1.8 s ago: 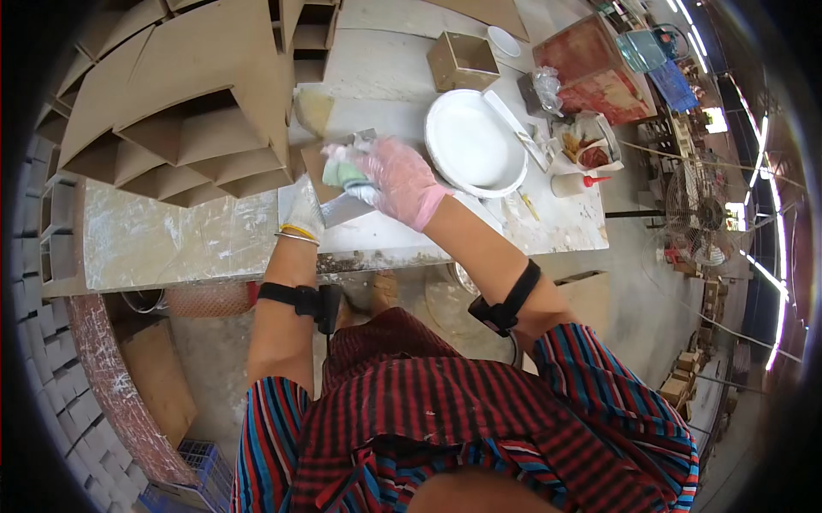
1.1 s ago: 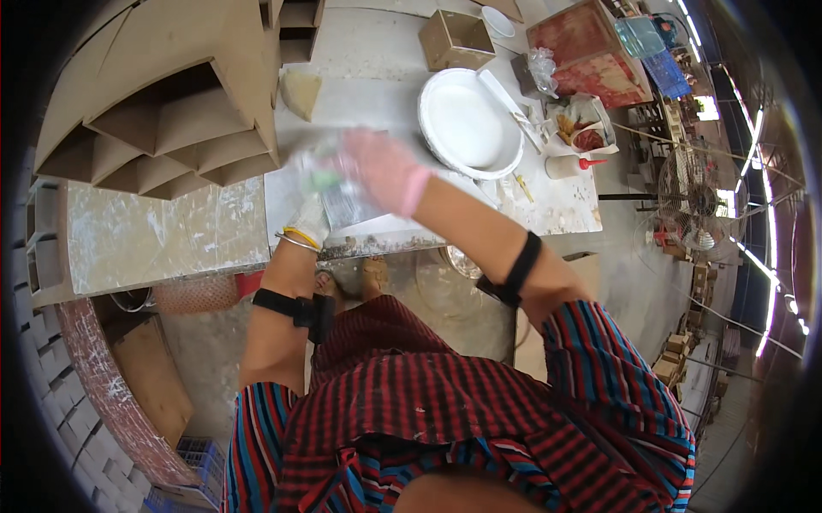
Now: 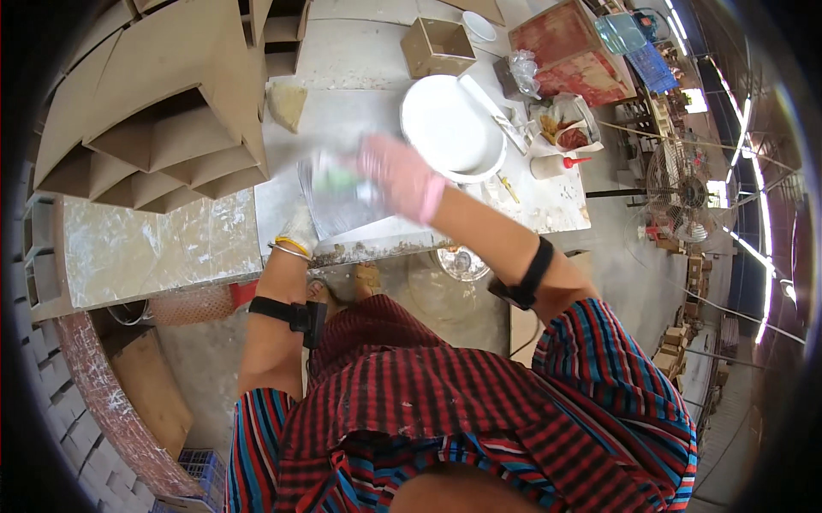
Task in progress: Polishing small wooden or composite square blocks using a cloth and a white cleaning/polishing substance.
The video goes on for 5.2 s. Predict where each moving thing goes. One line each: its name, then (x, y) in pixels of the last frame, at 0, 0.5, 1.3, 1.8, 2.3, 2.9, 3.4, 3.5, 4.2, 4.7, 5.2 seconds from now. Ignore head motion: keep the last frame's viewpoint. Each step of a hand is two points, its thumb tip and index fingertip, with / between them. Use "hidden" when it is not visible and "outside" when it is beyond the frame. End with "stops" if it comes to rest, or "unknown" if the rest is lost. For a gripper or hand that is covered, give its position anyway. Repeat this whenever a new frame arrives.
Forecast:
light green cloth: (337, 177) (353, 188) (321, 164) (376, 118) (449, 160) (545, 159) (475, 243) (487, 175) (510, 119) (531, 117) (440, 216)
open square wooden box, partly coated white: (344, 195) (344, 192) (354, 193) (351, 186) (343, 180) (359, 174) (356, 104) (309, 95) (365, 101) (335, 114) (329, 139)
left hand: (325, 180)/(349, 179) (318, 183)/(336, 180) (331, 177)/(344, 178) (324, 184)/(343, 176) (346, 188)/(345, 159) (396, 177)/(381, 134) (390, 123)/(372, 79) (348, 125)/(331, 92) (415, 126)/(397, 80) (263, 85)/(325, 52) (283, 114)/(349, 101)
right hand: (356, 189)/(325, 161) (358, 189)/(337, 161) (335, 176)/(301, 154) (381, 126)/(378, 90) (465, 148)/(436, 129) (535, 186)/(552, 134) (461, 270)/(494, 220) (469, 210)/(511, 137) (495, 150)/(538, 90) (513, 158)/(549, 86) (447, 225)/(444, 174)

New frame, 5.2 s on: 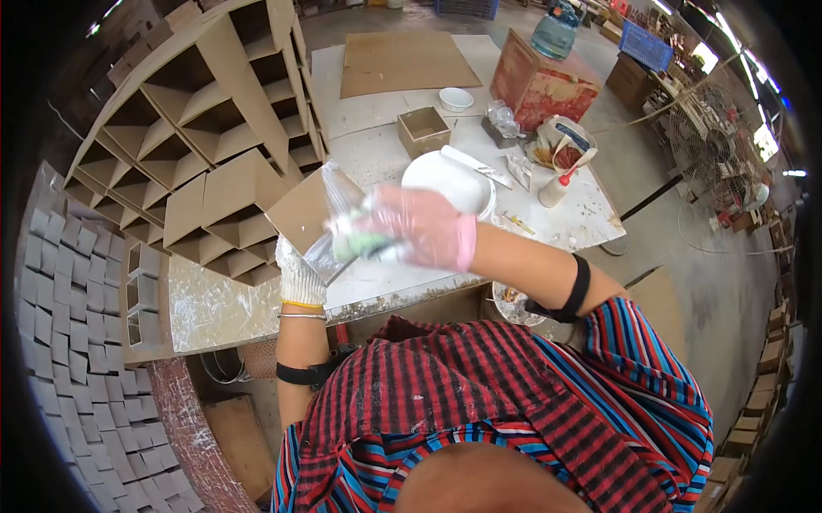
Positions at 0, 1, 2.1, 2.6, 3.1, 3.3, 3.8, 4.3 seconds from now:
light green cloth: (360, 239) (307, 210) (326, 216) (338, 170) (368, 178) (378, 254) (342, 177) (375, 200)
open square wooden box, partly coated white: (321, 221) (353, 246) (351, 254) (354, 253) (346, 259) (345, 259) (368, 268) (328, 242)
left hand: (295, 213)/(324, 199) (318, 220)/(337, 210) (314, 229)/(340, 222) (312, 240)/(337, 227) (306, 250)/(328, 234) (316, 242)/(338, 228) (331, 247)/(344, 233) (300, 240)/(315, 219)
right hand: (373, 244)/(347, 217) (327, 231)/(290, 202) (348, 221)/(321, 195) (351, 196)/(321, 161) (382, 192)/(358, 164) (390, 250)/(360, 222) (348, 193)/(339, 173) (374, 195)/(363, 180)

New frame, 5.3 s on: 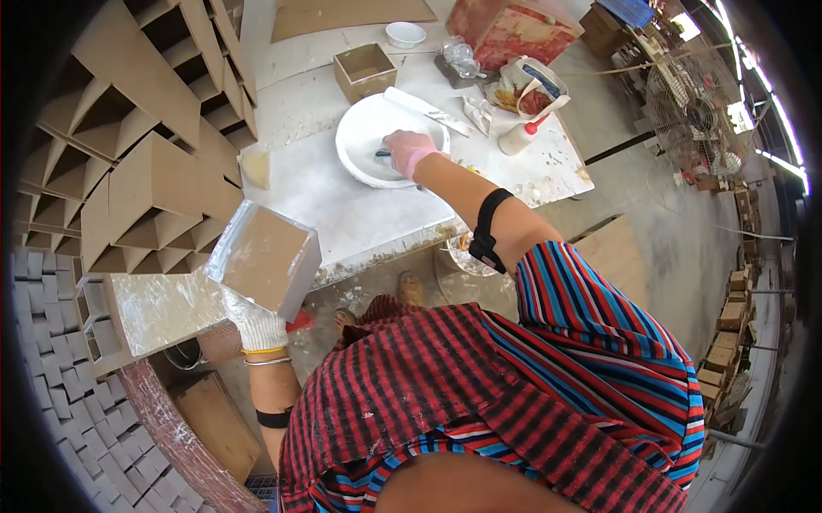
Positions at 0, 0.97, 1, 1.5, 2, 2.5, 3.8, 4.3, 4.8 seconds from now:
light green cloth: (387, 156) (333, 179) (324, 191) (307, 206) (296, 229) (255, 177) (288, 249) (304, 261) (265, 289)
open square wooden box, partly coated white: (265, 258) (277, 183) (275, 183) (257, 189) (260, 204) (296, 210) (258, 215) (268, 220) (288, 218)
left hand: (279, 264)/(258, 241) (239, 185)/(257, 164) (237, 184)/(254, 163) (218, 204)/(238, 171) (291, 200)/(273, 173) (252, 201)/(274, 184) (218, 195)/(245, 171) (231, 207)/(254, 184) (273, 174)/(292, 154)
right hand: (398, 155)/(393, 149) (355, 197)/(323, 164) (348, 210)/(311, 179) (329, 220)/(299, 181) (318, 223)/(293, 198) (275, 217)/(237, 184) (318, 244)/(273, 223) (320, 251)/(278, 236) (302, 259)/(263, 250)

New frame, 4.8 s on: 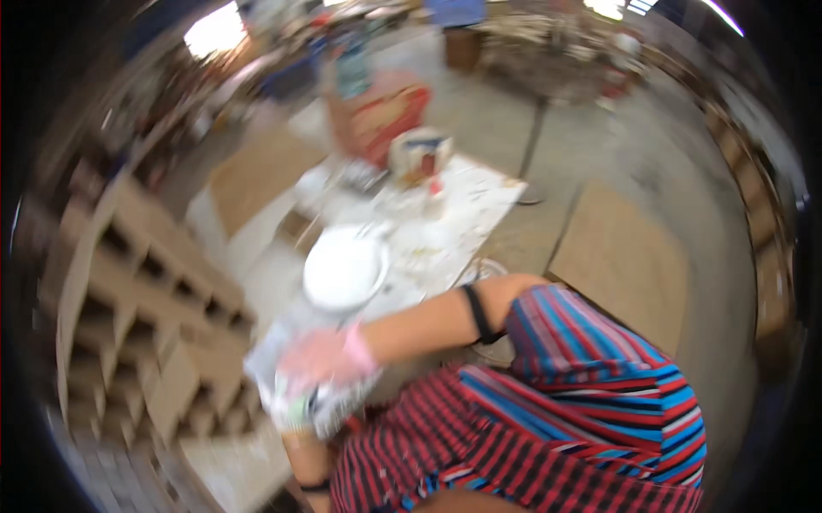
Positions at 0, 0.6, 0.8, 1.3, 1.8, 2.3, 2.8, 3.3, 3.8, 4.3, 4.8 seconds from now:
light green cloth: (295, 405) (269, 315) (294, 242) (271, 274) (266, 344) (278, 344) (323, 401) (264, 273) (284, 294) (312, 298) (261, 374)
open square wooden box, partly coated white: (302, 359) (319, 346) (324, 331) (335, 311) (316, 342) (320, 352) (301, 342) (330, 357) (301, 352) (304, 363) (320, 384)
left hand: (275, 334)/(281, 315) (306, 269)/(318, 257) (307, 272)/(320, 260) (285, 306)/(303, 291) (260, 309)/(281, 291) (256, 326)/(283, 308) (258, 331)/(292, 312) (301, 356)/(295, 340) (275, 368)/(278, 345) (270, 386)/(273, 363) (282, 392)/(288, 377)
right hand: (312, 377)/(283, 381) (283, 322)/(267, 317) (291, 260)/(275, 242) (284, 284)/(253, 263) (291, 347)/(253, 338) (306, 347)/(266, 341) (342, 388)/(305, 384) (257, 278)/(246, 270) (275, 264)/(258, 276) (305, 267)/(286, 282) (290, 365)/(241, 368)

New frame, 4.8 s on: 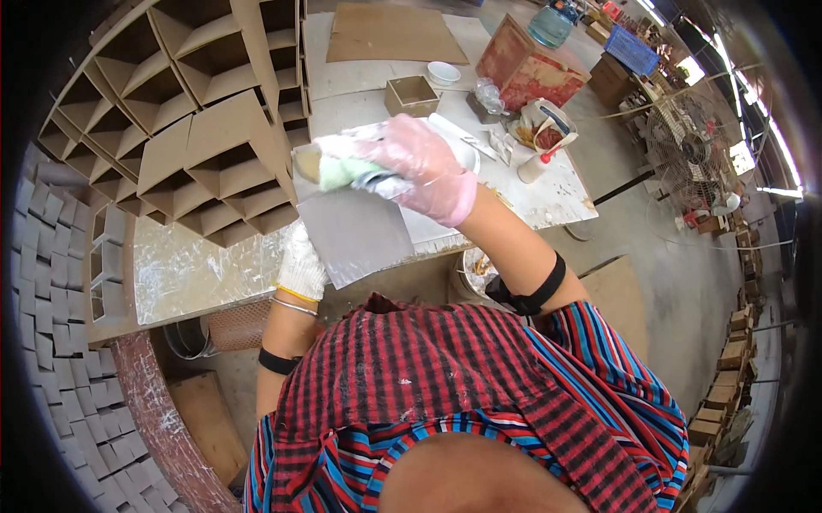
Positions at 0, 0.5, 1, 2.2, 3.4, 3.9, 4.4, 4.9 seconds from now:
light green cloth: (347, 169) (308, 206) (284, 192) (393, 169) (165, 303) (113, 258) (112, 271) (106, 277)
open square wooden box, partly coated white: (356, 231) (350, 250) (334, 237) (313, 239) (221, 309) (200, 309) (187, 327) (150, 324)
left hand: (310, 213)/(330, 202) (302, 224)/(324, 217) (290, 213)/(309, 208) (268, 238)/(285, 220) (166, 295)/(189, 274) (149, 299)/(175, 281) (139, 325)/(161, 308) (155, 345)/(147, 325)
right hand: (378, 183)/(339, 145) (322, 207)/(284, 180) (300, 215)/(279, 179) (407, 142)/(379, 136) (178, 310)/(149, 294) (122, 271)/(105, 251) (112, 270)/(100, 252) (103, 270)/(97, 247)

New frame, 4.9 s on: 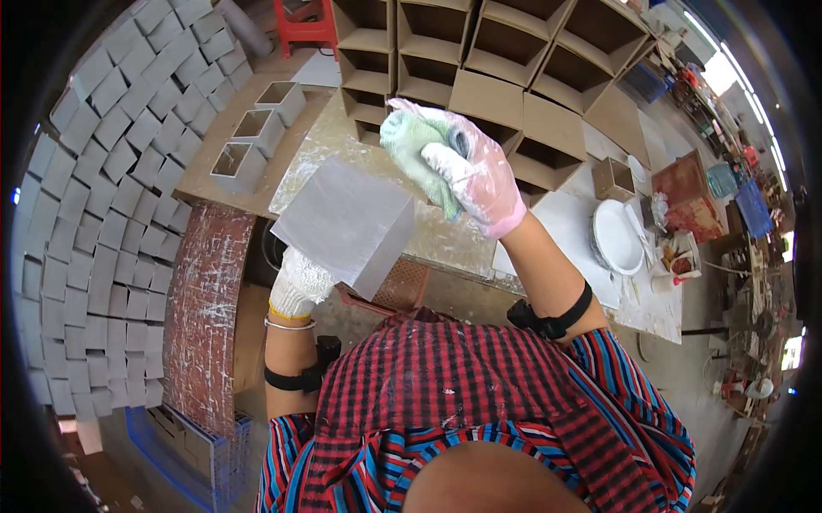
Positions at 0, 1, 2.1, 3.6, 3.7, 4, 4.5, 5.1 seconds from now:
light green cloth: (416, 154) (389, 209) (396, 220) (387, 246) (385, 243) (377, 243) (359, 239) (354, 240)
open square wooden box, partly coated white: (345, 226) (269, 102) (285, 83) (278, 74) stops
white open square box: (258, 132) (258, 132) (258, 132) (265, 135) (267, 133) (263, 132) (241, 118) (227, 93)
white open square box: (239, 167) (239, 167) (239, 167) (246, 170) (247, 168) (245, 167) (225, 150) (208, 116)
left hand: (352, 251)/(351, 225) (255, 70)/(275, 75) (278, 44)/(283, 57) (256, 135)/(255, 147) (255, 136)/(255, 146) (244, 143)/(245, 149) (222, 131)/(222, 132) (264, 90)/(279, 64)
right hand: (435, 148)/(421, 116) (391, 208)/(393, 192) (393, 220)/(401, 213) (388, 239)/(387, 235) (387, 235)/(385, 233) (375, 240)/(380, 232) (355, 233)/(361, 231) (352, 234)/(357, 232)

